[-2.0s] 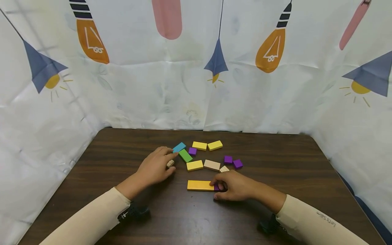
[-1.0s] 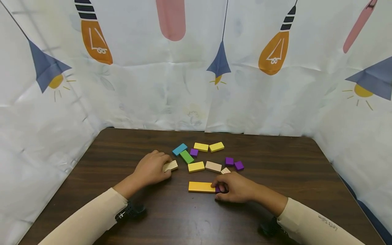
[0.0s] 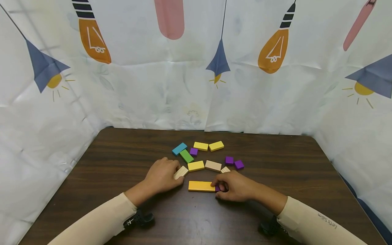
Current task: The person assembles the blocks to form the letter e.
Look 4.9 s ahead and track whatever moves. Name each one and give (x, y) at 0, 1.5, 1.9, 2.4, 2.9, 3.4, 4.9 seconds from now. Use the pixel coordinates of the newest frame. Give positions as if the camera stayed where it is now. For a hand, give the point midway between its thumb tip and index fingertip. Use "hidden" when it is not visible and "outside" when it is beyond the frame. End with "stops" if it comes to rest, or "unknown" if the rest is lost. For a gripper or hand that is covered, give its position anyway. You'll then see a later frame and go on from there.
blue rectangular block: (179, 148) (179, 148) (179, 148) (179, 148) (179, 148) (180, 149) (173, 153)
left hand: (173, 176) (175, 176) (176, 176) (172, 163) (172, 154) (173, 151) (166, 156)

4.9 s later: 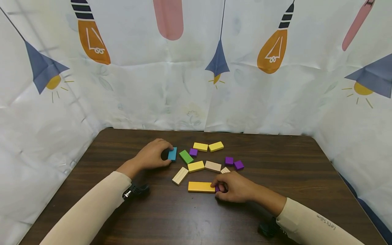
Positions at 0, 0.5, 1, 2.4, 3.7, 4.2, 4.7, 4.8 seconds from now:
blue rectangular block: (172, 154) (176, 163) (179, 178) (176, 196) stops
left hand: (165, 157) (169, 167) (171, 182) (168, 201) (167, 198) (171, 171) (179, 160) (180, 159)

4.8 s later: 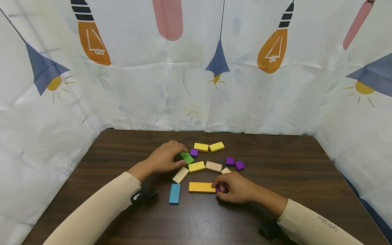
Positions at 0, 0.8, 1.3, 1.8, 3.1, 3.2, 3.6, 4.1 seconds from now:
small purple cube: (194, 152) (194, 152) (194, 152) (196, 153) (188, 165) (188, 168) (185, 174) (185, 181)
left hand: (180, 159) (187, 155) (188, 155) (189, 154) (182, 167) (181, 169) (179, 176) (178, 185)

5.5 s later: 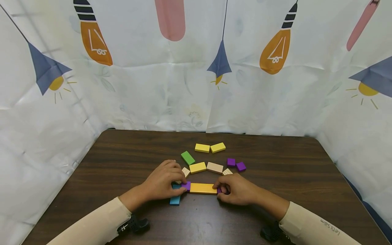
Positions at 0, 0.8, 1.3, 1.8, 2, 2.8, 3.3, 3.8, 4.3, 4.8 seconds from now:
left hand: (179, 189) (179, 192) (170, 191) (167, 196) (167, 195) (168, 194) (168, 195) (175, 170) (179, 159) (182, 161)

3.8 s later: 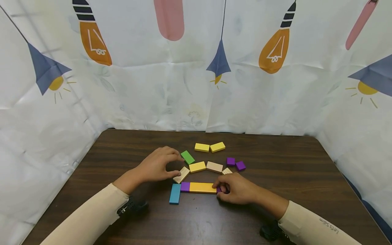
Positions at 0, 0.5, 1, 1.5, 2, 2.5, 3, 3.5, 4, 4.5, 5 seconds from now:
green rectangular block: (187, 157) (187, 157) (187, 158) (187, 157) (185, 155) (184, 154) (182, 156) (182, 164) (182, 174) (181, 181) (180, 189)
left hand: (175, 170) (178, 159) (181, 160) (181, 159) (178, 158) (177, 156) (175, 157) (174, 168) (175, 178) (174, 185) (173, 194)

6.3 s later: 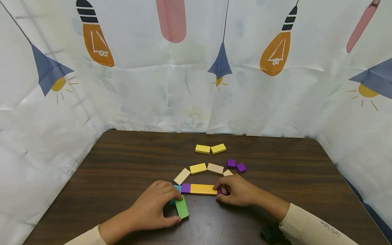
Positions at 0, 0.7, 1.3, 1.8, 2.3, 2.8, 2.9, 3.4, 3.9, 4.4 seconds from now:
green rectangular block: (182, 208) (180, 214) (179, 221) stops
left hand: (175, 213) (173, 219) (173, 227) (171, 228) (170, 227) (171, 226) (172, 223) (181, 205) (192, 197) (196, 194)

